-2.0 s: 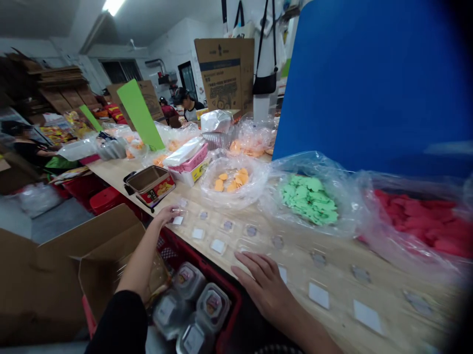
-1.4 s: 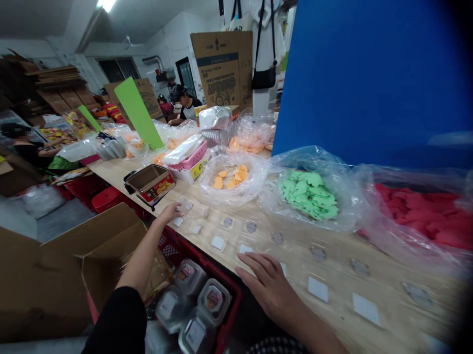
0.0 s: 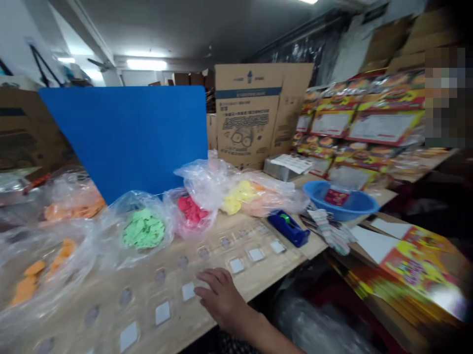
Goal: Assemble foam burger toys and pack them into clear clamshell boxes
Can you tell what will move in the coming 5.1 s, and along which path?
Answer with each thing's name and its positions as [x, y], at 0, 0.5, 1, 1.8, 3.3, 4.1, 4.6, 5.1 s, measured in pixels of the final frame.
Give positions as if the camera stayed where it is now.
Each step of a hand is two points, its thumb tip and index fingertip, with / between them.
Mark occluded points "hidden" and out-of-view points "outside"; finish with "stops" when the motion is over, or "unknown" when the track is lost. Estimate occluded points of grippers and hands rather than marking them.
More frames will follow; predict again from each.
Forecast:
right hand: [206, 300]/[196, 293] [285, 210]/[286, 198] [272, 195]/[275, 183] [270, 211]/[271, 200] [279, 204]/[282, 208] stops

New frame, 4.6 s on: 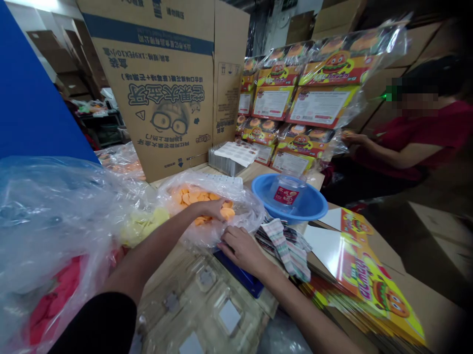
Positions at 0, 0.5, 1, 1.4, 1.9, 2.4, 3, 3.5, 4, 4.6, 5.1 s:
stack of orange foam slices: [227, 210] [227, 212] [192, 214] [189, 263] [153, 345] outside outside outside outside outside outside
orange foam slice: hidden hidden hidden hidden [228, 283] [226, 298] [229, 312] [237, 314] stops
left hand: [223, 222]/[229, 207] [223, 223]/[228, 209] [187, 206]/[185, 200] [184, 265]/[184, 243] [146, 341]/[151, 314] outside outside outside outside outside outside
right hand: [219, 246]/[223, 246] [220, 247]/[223, 247] [226, 234]/[224, 226] [205, 246]/[211, 233] [241, 318]/[237, 317] outside outside/[219, 348] outside outside outside outside

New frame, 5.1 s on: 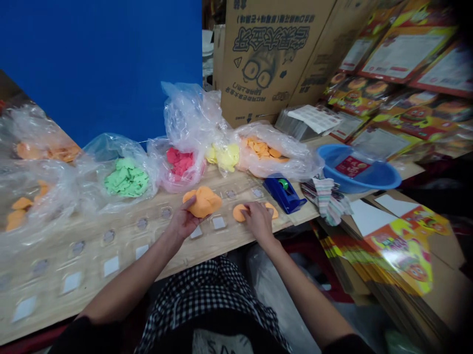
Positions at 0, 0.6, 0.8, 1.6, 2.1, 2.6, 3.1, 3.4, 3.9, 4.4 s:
stack of orange foam slices: [202, 202] [201, 207] [200, 207] [204, 206] [188, 203] [179, 208] [179, 219] [173, 224] [168, 222] [141, 228]
orange foam slice: hidden hidden hidden hidden [221, 211] [218, 227] stops
left hand: [197, 199]/[199, 195] [200, 203]/[205, 204] [200, 203]/[205, 205] [204, 205]/[209, 206] [182, 201]/[186, 196] [171, 206]/[176, 200] [173, 216]/[180, 212] [174, 223]/[177, 215] [164, 219]/[170, 213] [138, 228]/[141, 219]
right hand: [245, 211]/[245, 208] [203, 217]/[202, 209] [204, 217]/[202, 209] [203, 225]/[196, 223] [221, 215]/[216, 213] [219, 242]/[215, 231] [202, 228]/[199, 211] [186, 230]/[180, 223] [190, 232]/[186, 230] [191, 227]/[193, 220]

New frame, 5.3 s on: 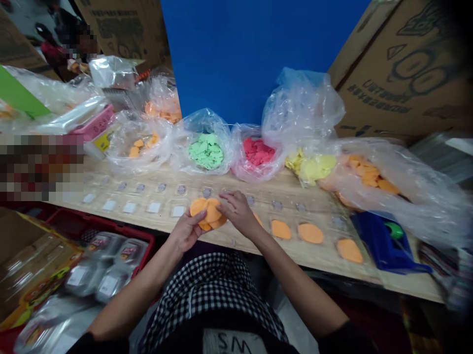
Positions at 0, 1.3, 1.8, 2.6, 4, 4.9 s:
stack of orange foam slices: [208, 212] [182, 198] [184, 201] [176, 200] [157, 198] [140, 202]
orange foam slice: hidden [222, 208] [214, 213] stops
orange foam slice: hidden hidden hidden [190, 199] [196, 214] [178, 214]
left hand: [206, 212]/[206, 204] [183, 206]/[181, 191] [183, 208]/[183, 193] [170, 197]/[174, 194] [157, 202]/[157, 191] [144, 210]/[144, 195]
right hand: [221, 207]/[220, 199] [227, 204]/[229, 201] [213, 203]/[213, 199] [197, 197]/[201, 194] [203, 208]/[202, 207] [175, 198]/[178, 194]

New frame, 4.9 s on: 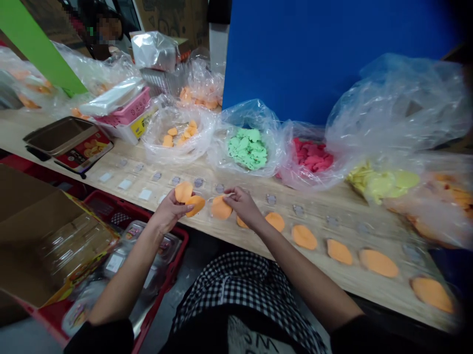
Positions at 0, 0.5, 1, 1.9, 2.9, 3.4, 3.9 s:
orange foam slice: hidden hidden hidden [185, 186] [161, 197] stops
orange foam slice: hidden hidden hidden [220, 195] [219, 199] [225, 196] [234, 192]
left hand: [194, 208]/[190, 190] [189, 206]/[184, 190] [187, 205]/[183, 190] [188, 195]/[187, 182] [162, 193]/[163, 190] [169, 204]/[171, 201] [196, 210]/[199, 197]
right hand: [225, 197]/[225, 193] [219, 204]/[218, 204] [225, 213]/[219, 209] [227, 188]/[225, 187] [224, 192]/[224, 191] [231, 190]/[230, 189] [243, 187]/[242, 185]

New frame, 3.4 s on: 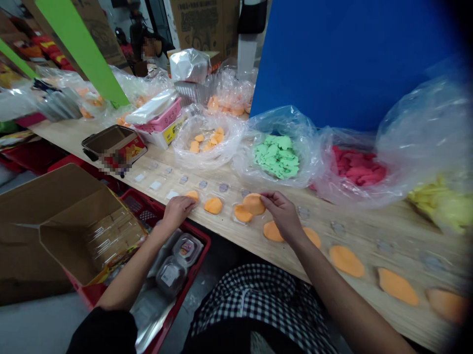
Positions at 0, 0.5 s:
orange foam slice: [254, 204] [265, 200]
left hand: [196, 206]/[197, 203] [223, 215]/[226, 202]
right hand: [262, 198]/[261, 196] [276, 196]/[274, 193]

